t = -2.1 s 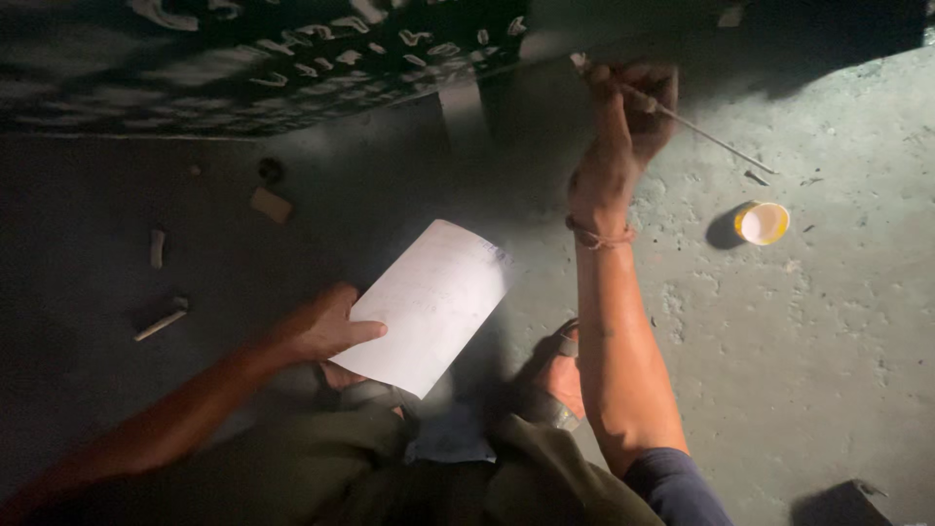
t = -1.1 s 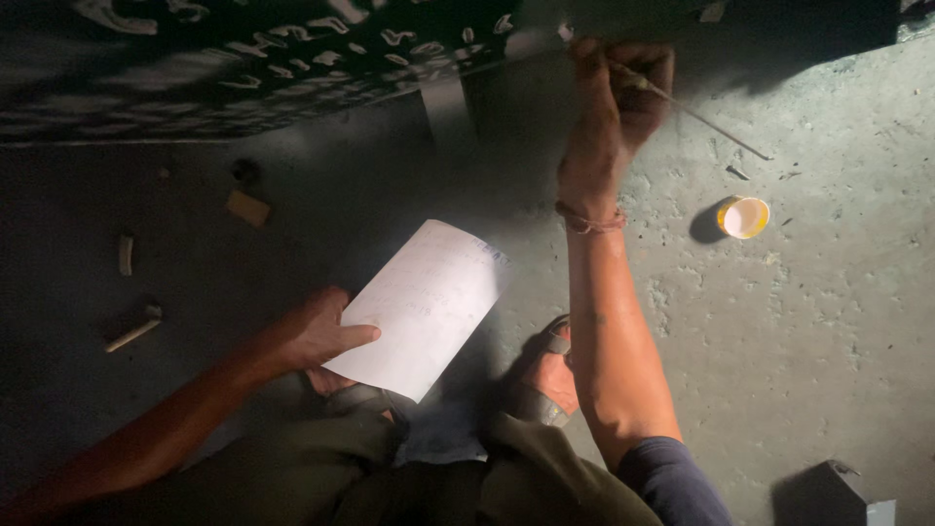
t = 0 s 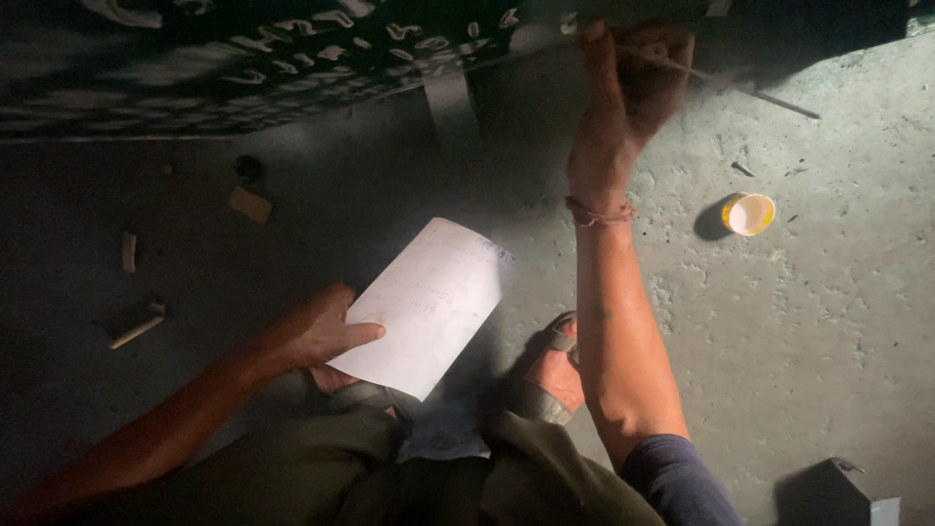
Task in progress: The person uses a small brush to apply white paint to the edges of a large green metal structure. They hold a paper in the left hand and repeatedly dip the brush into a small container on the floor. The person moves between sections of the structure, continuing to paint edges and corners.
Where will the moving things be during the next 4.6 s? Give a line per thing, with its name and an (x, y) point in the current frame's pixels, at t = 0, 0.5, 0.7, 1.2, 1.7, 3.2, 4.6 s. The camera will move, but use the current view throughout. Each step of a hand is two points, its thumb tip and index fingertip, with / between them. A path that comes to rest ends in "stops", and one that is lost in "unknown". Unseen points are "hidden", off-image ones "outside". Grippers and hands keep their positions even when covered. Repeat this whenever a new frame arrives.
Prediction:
thin long-handled paintbrush: (697, 73) (710, 70) (699, 71) (796, 226) (831, 250) (718, 93) (710, 86)
left hand: (379, 327)/(359, 320) (377, 330)/(352, 322) (379, 328)/(356, 324) (376, 327)/(346, 309) (368, 332)/(340, 335) (387, 328)/(363, 320) (385, 327)/(358, 316)
right hand: (594, 45)/(622, 48) (600, 42)/(642, 20) (594, 40)/(629, 32) (714, 167)/(723, 168) (758, 208)/(766, 217) (622, 40)/(645, 52) (621, 37)/(640, 48)

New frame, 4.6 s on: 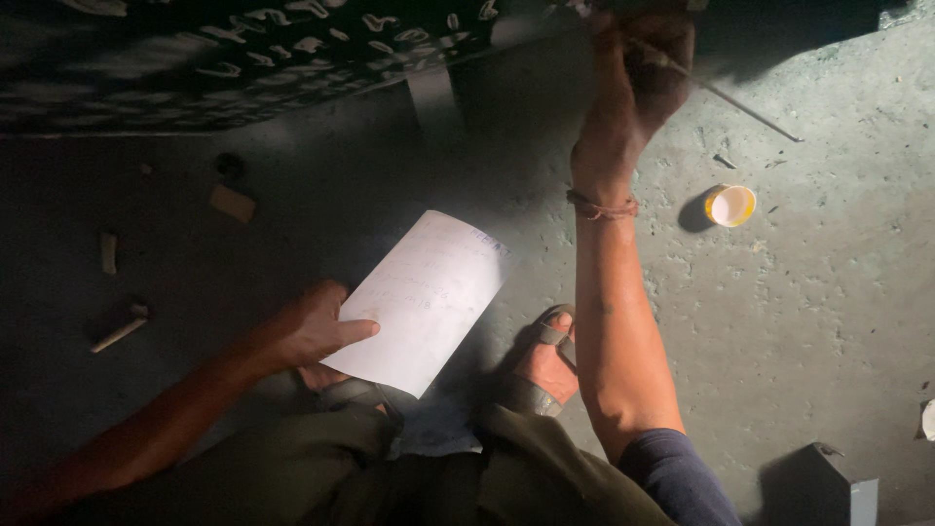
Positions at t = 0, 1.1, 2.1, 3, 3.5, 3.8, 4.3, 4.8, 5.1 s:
thin long-handled paintbrush: (691, 77) (691, 70) (708, 69) (681, 69) (702, 76) (706, 68) (709, 65) (741, 140) (849, 254)
left hand: (374, 323)/(347, 313) (376, 325)/(350, 316) (374, 325)/(345, 313) (374, 324)/(349, 315) (374, 322)/(352, 315) (376, 322)/(349, 309) (372, 322)/(348, 314) (369, 323)/(344, 314) (361, 328)/(327, 313)
right hand: (603, 29)/(622, 40) (599, 27)/(623, 31) (610, 24)/(640, 29) (581, 34)/(610, 39) (606, 32)/(635, 39) (604, 22)/(638, 29) (600, 19)/(634, 32) (649, 99)/(670, 91) (769, 196)/(770, 205)

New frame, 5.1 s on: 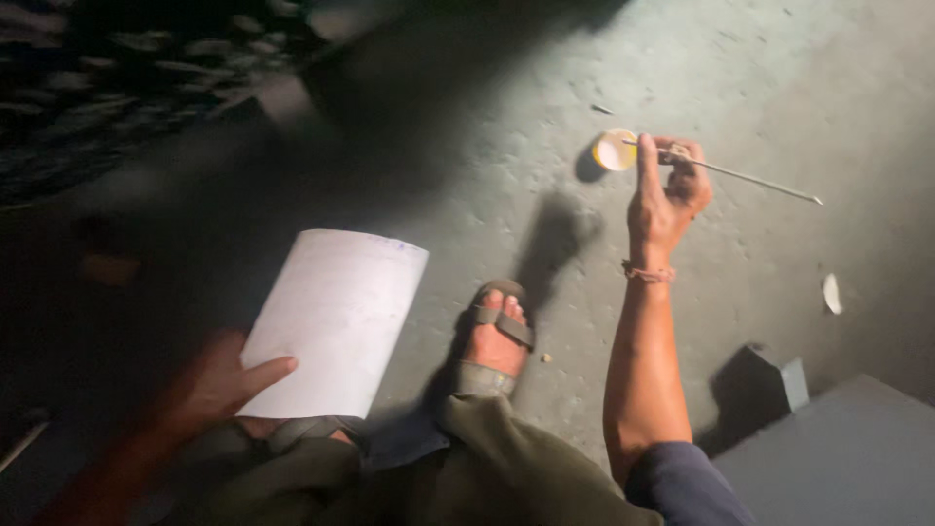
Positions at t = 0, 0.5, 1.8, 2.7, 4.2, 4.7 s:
thin long-handled paintbrush: (723, 172) (705, 158) (542, 33) (561, 28) (696, 170) (651, 145)
left hand: (297, 362)/(258, 356) (293, 358)/(266, 373) (306, 357)/(274, 349) (302, 359)/(276, 354) (296, 362)/(266, 376) (302, 355)/(267, 349)
right hand: (646, 135)/(649, 144) (629, 140)/(637, 151) outside/(475, 4) outside (626, 146)/(629, 156) (612, 122)/(614, 122)

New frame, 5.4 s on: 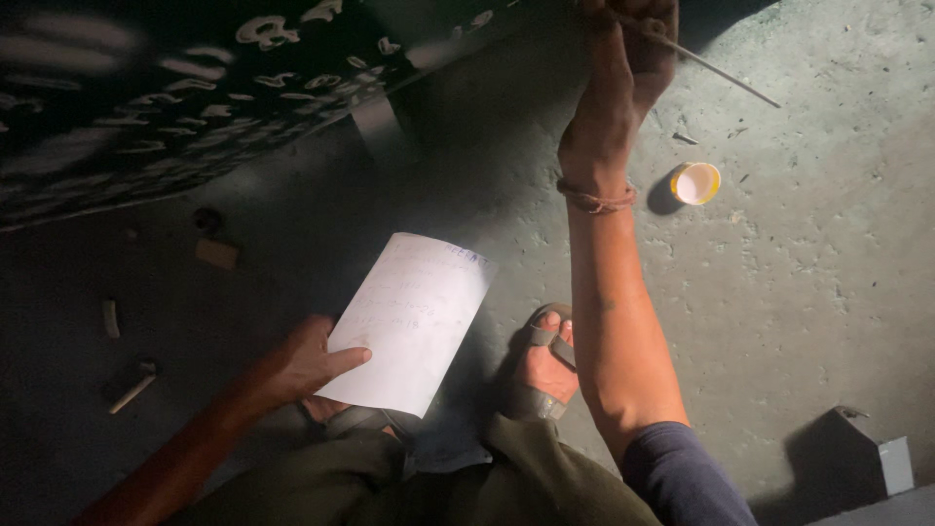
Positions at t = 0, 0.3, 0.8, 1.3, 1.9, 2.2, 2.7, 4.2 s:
thin long-handled paintbrush: (678, 48) (671, 47) (678, 47) (687, 49) (702, 32) (701, 34) (806, 228) (818, 236)
white sheet of paper: (408, 324) (407, 324) (406, 325) (406, 324) (405, 324) (404, 325) (388, 327) (399, 324)
left hand: (364, 353)/(338, 348) (366, 352)/(339, 346) (365, 353)/(341, 347) (364, 352)/(337, 346) (365, 352)/(341, 347) (363, 354)/(344, 350) (357, 353)/(340, 356) (363, 349)/(345, 371)
right hand: (601, 8)/(611, 6) (590, 9)/(599, 10) (586, 12)/(597, 8) (601, 18)/(618, 7) (614, 9)/outside (624, 1)/(638, 3) (729, 186)/(734, 193) (758, 199)/(758, 212)

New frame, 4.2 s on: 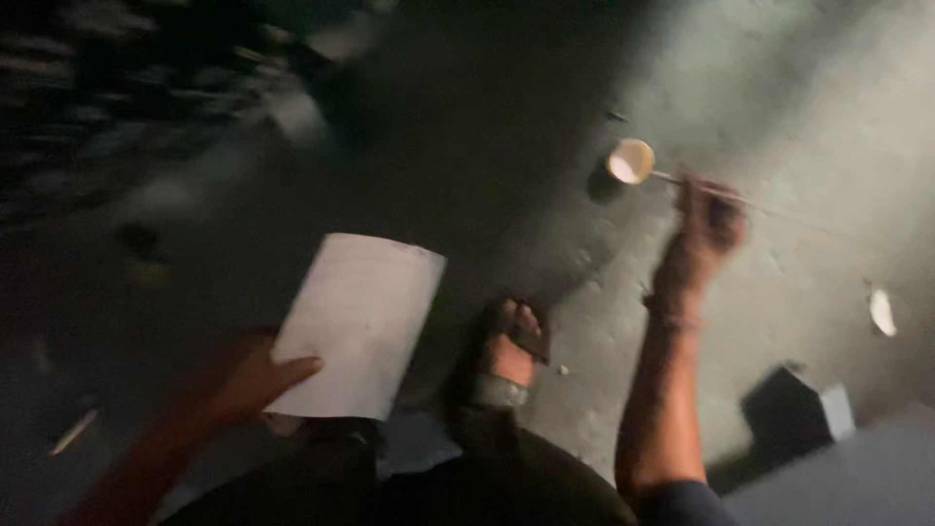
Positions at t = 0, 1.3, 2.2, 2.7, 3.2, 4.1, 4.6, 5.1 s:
thin long-handled paintbrush: (745, 203) (615, 9) (607, 12) (635, 39) (729, 202) (721, 198) (665, 77) outside
left hand: (320, 356)/(305, 380) (325, 359)/(300, 357) (325, 360)/(302, 358) (322, 362)/(301, 361) (319, 360)/(300, 370) (314, 361)/(288, 367) (319, 359)/(298, 354) (319, 362)/(305, 364)
right hand: (690, 172)/(691, 185) outside outside (558, 3)/(554, 12) (654, 169)/(663, 174) (649, 176)/(653, 185) (613, 32)/(622, 33) outside

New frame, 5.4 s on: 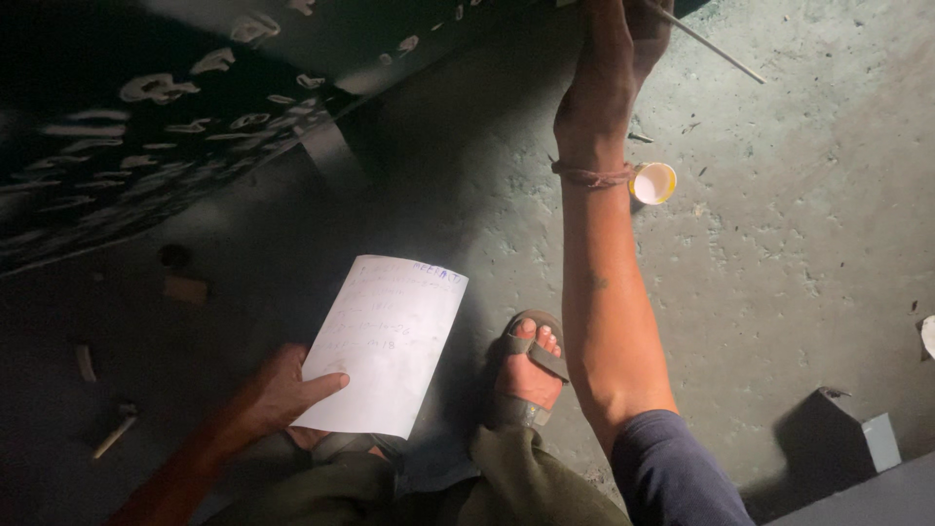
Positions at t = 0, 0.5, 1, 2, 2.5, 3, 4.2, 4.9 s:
thin long-handled paintbrush: (671, 19) (679, 15) (657, 18) (664, 22) (681, 16) (644, 213) (749, 202) (612, 145)
left hand: (343, 379)/(329, 380) (346, 376)/(330, 380) (342, 377)/(322, 379) (345, 377)/(327, 379) (344, 377)/(321, 379) (350, 371)/(323, 356) (344, 376)/(320, 386) (342, 378)/(317, 372)
right hand: outside outside outside (586, 1)/(610, 16) (611, 9)/outside (587, 178)/(585, 183) (672, 187)/(678, 195) (559, 127)/(566, 120)

